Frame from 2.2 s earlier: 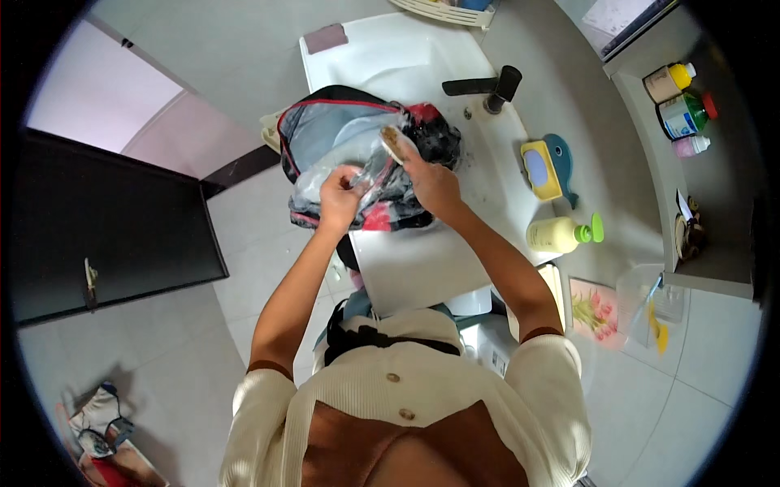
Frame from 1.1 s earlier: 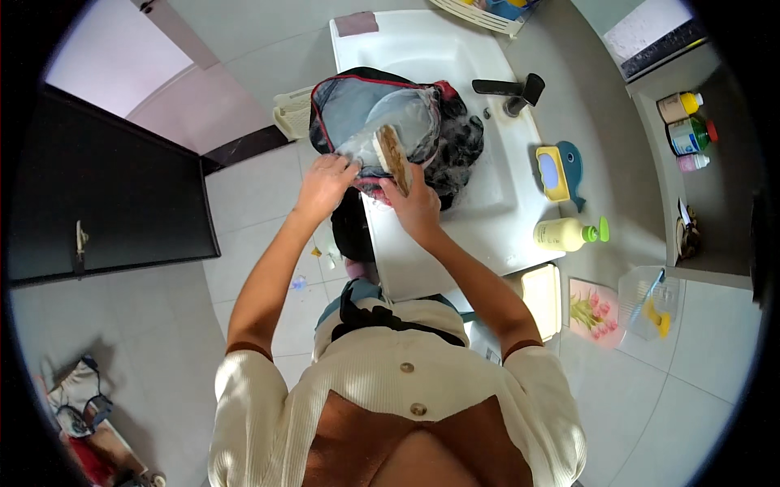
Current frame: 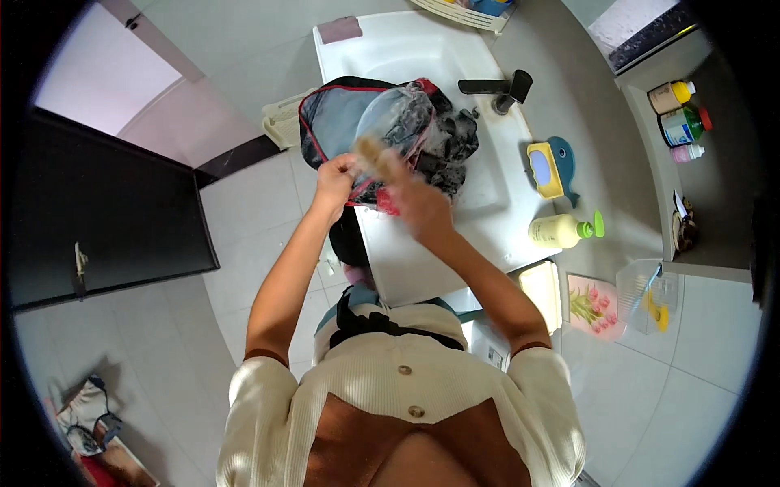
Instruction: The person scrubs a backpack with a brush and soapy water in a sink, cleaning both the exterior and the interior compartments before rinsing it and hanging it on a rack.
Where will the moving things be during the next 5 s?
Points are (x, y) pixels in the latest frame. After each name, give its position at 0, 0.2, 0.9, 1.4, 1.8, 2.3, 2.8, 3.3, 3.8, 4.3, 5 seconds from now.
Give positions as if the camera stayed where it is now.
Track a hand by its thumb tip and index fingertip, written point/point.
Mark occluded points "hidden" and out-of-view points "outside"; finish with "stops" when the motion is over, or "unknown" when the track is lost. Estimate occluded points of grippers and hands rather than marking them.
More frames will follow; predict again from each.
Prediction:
black and red backpack with gray lining: (385, 140) (387, 143) (388, 142) (383, 144) (389, 168) (405, 144) (405, 130) (412, 114) (411, 111) (430, 159) (438, 180)
wooden scrub brush: (377, 159) (412, 132) (414, 132) (410, 147) (418, 153) (418, 153) (436, 149) (440, 151) (438, 149) (480, 203) (496, 232)
left hand: (364, 165)/(368, 163) (363, 168)/(370, 165) (368, 172)/(368, 170) (315, 140)/(316, 129) (352, 203)/(333, 186) (352, 153)/(339, 154) (396, 195)/(379, 203) (399, 190)/(395, 185) (406, 183)/(405, 177) (426, 232)/(430, 234) (436, 272)/(439, 269)
right hand: (393, 189)/(396, 155) (416, 167)/(413, 136) (425, 156)/(422, 130) (424, 174)/(428, 147) (427, 187)/(452, 154) (442, 174)/(435, 143) (448, 174)/(461, 147) (452, 177)/(461, 151) (452, 173)/(458, 154) (465, 221)/(480, 221) (482, 254)/(503, 251)

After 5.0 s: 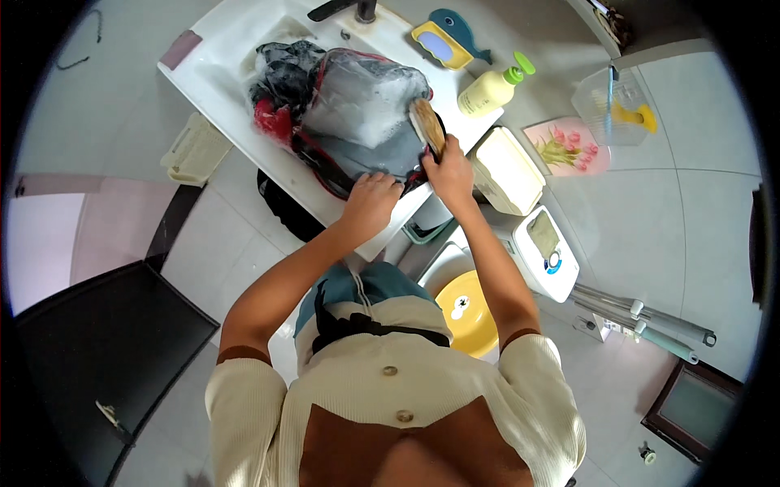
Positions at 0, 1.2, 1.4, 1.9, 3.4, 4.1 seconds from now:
wooden scrub brush: (429, 128) (460, 117) (428, 109) (447, 116) (364, 153) (418, 129)
left hand: (393, 198)/(395, 193) (390, 199)/(392, 196) (383, 213)/(386, 211) (336, 200)/(340, 196) (352, 150)/(356, 151) (344, 147)/(349, 147)
right hand: (428, 156)/(447, 142) (433, 134)/(429, 134) (428, 134)/(437, 133) (430, 116)/(424, 116) (400, 178)/(390, 147) (411, 166)/(409, 135)

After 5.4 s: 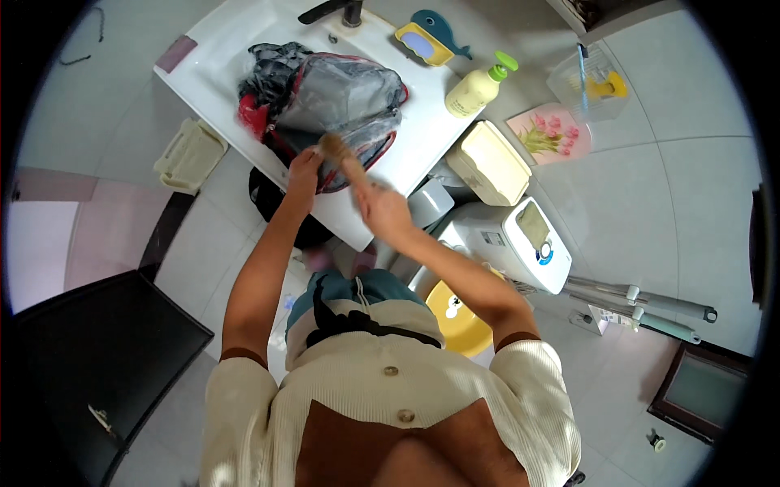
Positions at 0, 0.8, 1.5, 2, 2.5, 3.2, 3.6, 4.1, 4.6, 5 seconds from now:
black and red backpack with gray lining: (324, 107) (326, 105) (338, 102) (336, 108) (333, 116) (329, 107) (330, 106) (323, 109) (332, 110) (295, 105)
wooden scrub brush: (342, 157) (358, 143) (401, 134) (366, 170) (386, 138) (320, 151) (314, 154) (354, 164) (420, 119) (336, 154)
left hand: (324, 152)/(329, 147) (322, 150)/(329, 148) (372, 162)/(368, 150) (325, 183)/(321, 179) (321, 198)/(321, 188) (322, 202)/(324, 190) (325, 200)/(324, 194) (316, 195)/(314, 190) (315, 192)/(311, 187) (286, 162)/(284, 153)
right hand: (372, 181)/(364, 154) (374, 180)/(365, 148) (407, 158)/(404, 129) (389, 199)/(374, 167) (388, 171)/(376, 144) (344, 178)/(324, 152) (331, 183)/(316, 154) (383, 183)/(363, 152) (421, 148)/(414, 118) (349, 179)/(335, 157)

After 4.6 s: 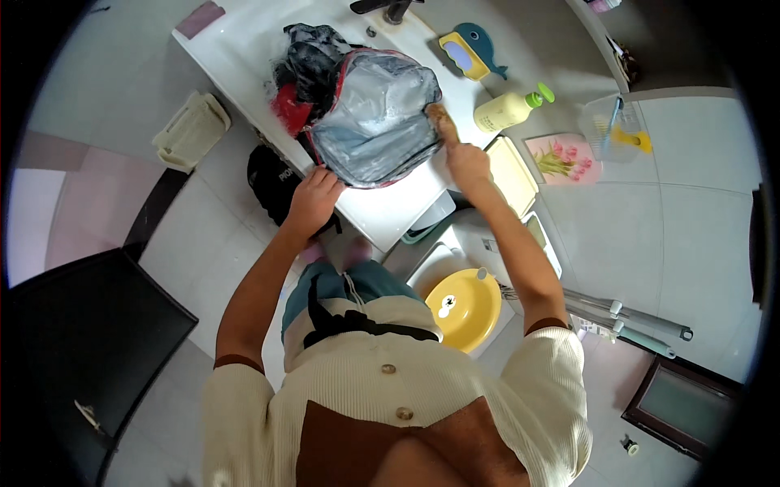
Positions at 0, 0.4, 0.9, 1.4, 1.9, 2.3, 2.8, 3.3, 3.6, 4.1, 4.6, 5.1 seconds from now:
black and red backpack with gray lining: (360, 107) (325, 97) (318, 99) (312, 101) (326, 109) (329, 108) (323, 111) (319, 116) (320, 114) (327, 109) (323, 112) (299, 120)
wooden scrub brush: (444, 127) (360, 152) (371, 142) (396, 89) (363, 91) (399, 95) (348, 113) (347, 118) (393, 106) (401, 113) (399, 105) (347, 103)
left hand: (335, 188)/(331, 183) (309, 156)/(307, 146) (329, 174)/(324, 165) (303, 78)/(281, 72) (302, 149)/(297, 166) (312, 158)/(303, 158) (287, 126)/(291, 127) (280, 145)/(284, 147) (277, 153)/(282, 150) (280, 139)/(272, 135) (337, 117)/(322, 109) (276, 131)/(271, 128)
right hand: (441, 154)/(437, 124) (371, 179)/(358, 155) (394, 159)/(374, 139) (410, 113)/(404, 88) (368, 124)/(354, 92) (410, 122)/(400, 96) (377, 139)/(365, 107) (364, 152)/(345, 122) (392, 130)/(380, 104) (413, 134)/(405, 112) (406, 128)/(407, 104) (351, 141)/(340, 111)

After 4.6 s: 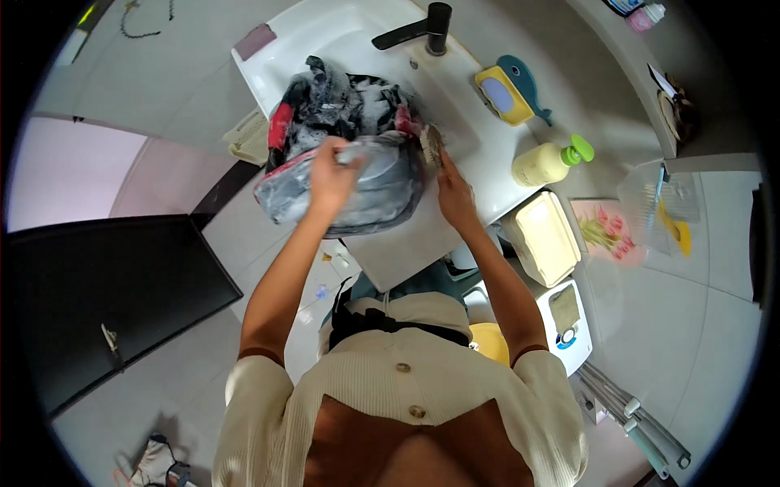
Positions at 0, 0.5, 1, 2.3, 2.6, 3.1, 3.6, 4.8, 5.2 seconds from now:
black and red backpack with gray lining: (347, 151) (334, 151) (333, 149) (332, 152) (327, 152) (333, 154) (332, 153) (331, 141) (334, 142)
wooden scrub brush: (433, 149) (379, 141) (351, 147) (393, 164) (324, 188) (344, 113) (311, 157) (325, 171) (327, 155)
left hand: (361, 157)/(347, 148) (310, 160)/(308, 156) (306, 160)/(306, 156) (354, 226)/(343, 206) (347, 247)/(337, 228) (297, 196)/(271, 193) (296, 203)/(279, 192) (317, 187)/(306, 187) (310, 190)/(305, 196)
right hand: (436, 174)/(441, 147) (375, 181)/(368, 150) (368, 183)/(362, 146) (406, 181)/(388, 159) (358, 194)/(330, 174) (347, 132)/(337, 113) (337, 161)/(313, 141) (352, 180)/(330, 162) (351, 170)/(330, 148)

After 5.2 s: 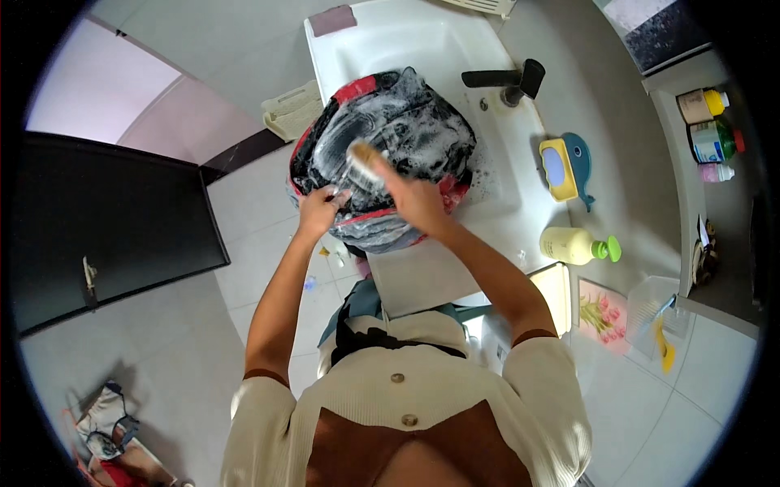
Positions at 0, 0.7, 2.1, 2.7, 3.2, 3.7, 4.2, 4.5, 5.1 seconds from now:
black and red backpack with gray lining: (385, 156) (384, 154) (412, 161) (409, 157) (415, 152) (416, 126) (418, 117) (419, 118) (421, 133)
wooden scrub brush: (370, 163) (380, 141) (483, 157) (521, 216) (529, 220) stops
left hand: (346, 195)/(339, 198) (346, 193)/(338, 199) (394, 179)/(373, 154) (460, 200)/(445, 162) (413, 146)/(417, 118) (411, 195)/(397, 148) (426, 187)/(407, 153) (413, 181)/(401, 160) (420, 163)/(413, 153)
right hand: (394, 190)/(382, 162) (405, 172)/(391, 140) (480, 190)/(494, 168) (519, 233)/(533, 224) (405, 221)/(428, 182) (446, 176)/(432, 145) (449, 166)/(441, 134) (454, 129)/(480, 104) (431, 192)/(448, 144)

